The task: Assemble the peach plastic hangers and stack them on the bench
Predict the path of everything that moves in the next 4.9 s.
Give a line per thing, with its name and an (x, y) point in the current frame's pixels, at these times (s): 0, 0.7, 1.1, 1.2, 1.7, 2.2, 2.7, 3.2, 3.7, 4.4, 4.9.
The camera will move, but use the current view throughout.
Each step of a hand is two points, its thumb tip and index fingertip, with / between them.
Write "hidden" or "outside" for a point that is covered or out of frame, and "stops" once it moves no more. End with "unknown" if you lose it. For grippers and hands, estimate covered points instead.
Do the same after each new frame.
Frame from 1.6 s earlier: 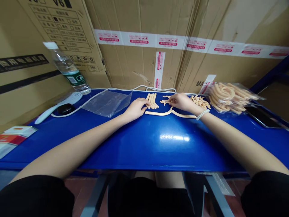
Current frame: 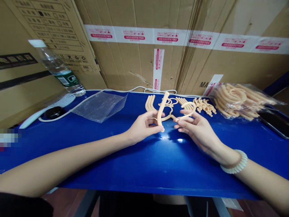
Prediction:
peach plastic hanger arm: (161, 108) (147, 125) (147, 124) (147, 123) (148, 120) (148, 116) (150, 113) (151, 114) (150, 113) (150, 118) (153, 116)
peach plastic hanger hook: (189, 109) (176, 117) (176, 118) (176, 118) (175, 119) (177, 119) (166, 113) (165, 113) (164, 113) (159, 120) (162, 121)
peach plastic hanger arm: (191, 107) (191, 107) (191, 107) (191, 107) (191, 107) (191, 107) (191, 107) (189, 105) (187, 101) (186, 113) (185, 116)
left hand: (165, 130)/(161, 115) (164, 132)/(159, 134) (164, 134)/(158, 135) (165, 135)/(158, 134) (166, 136)/(157, 133) (168, 133)/(159, 130) (168, 132)/(162, 126) (167, 131)/(162, 125) (167, 132)/(162, 126) (167, 131)/(161, 121) (168, 134)/(161, 124)
right hand: (177, 121)/(181, 116) (170, 129)/(171, 129) (168, 130)/(172, 128) (168, 130)/(171, 128) (166, 131)/(171, 128) (165, 131)/(171, 130) (179, 115)/(175, 115) (184, 113)/(182, 115) (199, 98)/(196, 99) (173, 129)/(174, 123) (170, 134)/(171, 128)

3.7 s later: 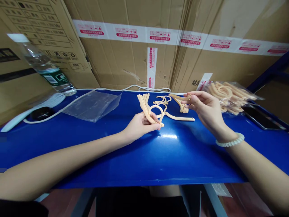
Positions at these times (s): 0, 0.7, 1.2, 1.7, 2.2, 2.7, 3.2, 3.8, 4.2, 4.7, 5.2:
peach plastic hanger arm: (145, 110) (145, 115) (147, 113) (145, 109) (149, 113) (150, 120) stops
peach plastic hanger hook: (158, 109) (153, 116) (156, 117) (162, 107) (166, 103) (166, 109) stops
peach plastic hanger arm: (180, 98) (178, 109) (177, 111) (181, 110) (179, 118) (179, 123) (180, 123) stops
left hand: (162, 127)/(157, 122) (161, 127)/(156, 117) (162, 129)/(155, 120) (161, 125)/(152, 117) (145, 111)/(141, 108) (146, 120)/(145, 115) (148, 120)/(149, 118) (145, 111)/(146, 107) (143, 109)/(144, 107) (138, 108)/(143, 107) (137, 108)/(143, 108)
right hand: (190, 95)/(188, 95) (167, 124)/(168, 118) (164, 129)/(166, 124) (167, 125)/(169, 121) (185, 120)/(186, 117) (184, 126)/(184, 118) (184, 125)/(187, 122) (186, 113)/(189, 113) (197, 111)/(193, 113) (196, 113)/(194, 114) (196, 115)/(194, 115)

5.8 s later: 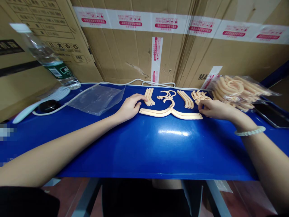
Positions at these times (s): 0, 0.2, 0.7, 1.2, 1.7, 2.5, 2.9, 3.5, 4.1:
peach plastic hanger arm: (146, 94) (146, 94) (146, 94) (146, 94) (146, 94) (146, 94) (146, 94) (143, 93) (140, 92)
right hand: (202, 110)/(200, 111) (202, 111)/(200, 111) (202, 111)/(200, 111) (202, 110)/(200, 111) (201, 110)/(200, 111) (202, 110)/(201, 112) (200, 102)/(201, 104) (173, 98)/(171, 98) (176, 92)/(175, 92)

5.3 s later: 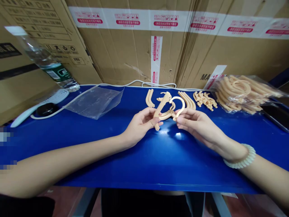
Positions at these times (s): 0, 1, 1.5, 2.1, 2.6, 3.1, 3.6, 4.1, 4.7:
peach plastic hanger arm: (160, 108) (151, 120) (153, 121) (152, 121) (153, 122) (152, 113) (150, 110) (148, 109) (147, 109)
peach plastic hanger hook: (180, 104) (179, 107) (178, 109) (179, 109) (180, 111) (172, 114) (169, 108) (168, 106) (162, 112)
peach plastic hanger arm: (192, 101) (192, 101) (192, 101) (192, 101) (192, 101) (192, 101) (191, 100) (192, 97) (174, 102)
left hand: (163, 118)/(162, 115) (162, 123)/(158, 125) (163, 126)/(161, 127) (164, 126)/(160, 127) (165, 128)/(161, 129) (169, 130)/(162, 120) (167, 127)/(160, 121) stops
right hand: (176, 120)/(176, 114) (173, 122)/(174, 122) (173, 124)/(175, 123) (174, 123)/(177, 123) (171, 124)/(176, 124) (166, 128)/(171, 126) (189, 107)/(185, 106) (194, 97)/(192, 96) (183, 112)/(183, 104)

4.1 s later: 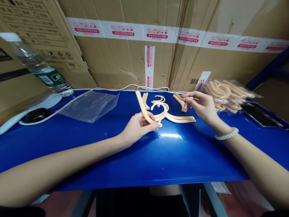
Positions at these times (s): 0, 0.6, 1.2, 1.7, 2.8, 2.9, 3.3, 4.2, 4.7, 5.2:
peach plastic hanger arm: (144, 110) (142, 111) (143, 114) (146, 112) (148, 108) (148, 110) (151, 124) (151, 123) (152, 122) (149, 121)
peach plastic hanger hook: (161, 107) (156, 113) (155, 118) (160, 114) (169, 92) (169, 94) (167, 110) (166, 108) (164, 107) (163, 106)
peach plastic hanger arm: (182, 99) (166, 103) (178, 111) (178, 113) (184, 112) (184, 114) (181, 126) (180, 124) (178, 123) (177, 121)
left hand: (161, 125)/(154, 120) (160, 126)/(155, 120) (160, 127)/(153, 120) (161, 129)/(155, 120) (144, 107)/(139, 103) (144, 109)/(139, 105) (144, 122)/(140, 121) (147, 124)/(146, 120) (148, 121)/(149, 122) (145, 120)/(148, 114)
right hand: (184, 99)/(182, 98) (174, 112)/(174, 105) (164, 126)/(165, 121) (163, 129)/(165, 126) (187, 116)/(186, 112) (187, 117)/(187, 114) (185, 126)/(188, 124) (188, 126)/(184, 117) (185, 124)/(184, 118) (185, 122)/(184, 115)

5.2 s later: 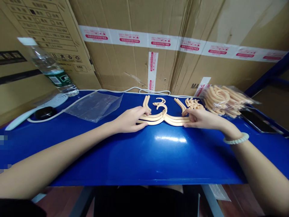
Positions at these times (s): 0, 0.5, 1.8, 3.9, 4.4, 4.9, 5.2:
left hand: (147, 122)/(149, 116) (143, 121)/(143, 121) (141, 118)/(141, 119) (141, 110)/(145, 109) (140, 109)/(147, 108) (136, 105)/(147, 106) (138, 106)/(146, 107)

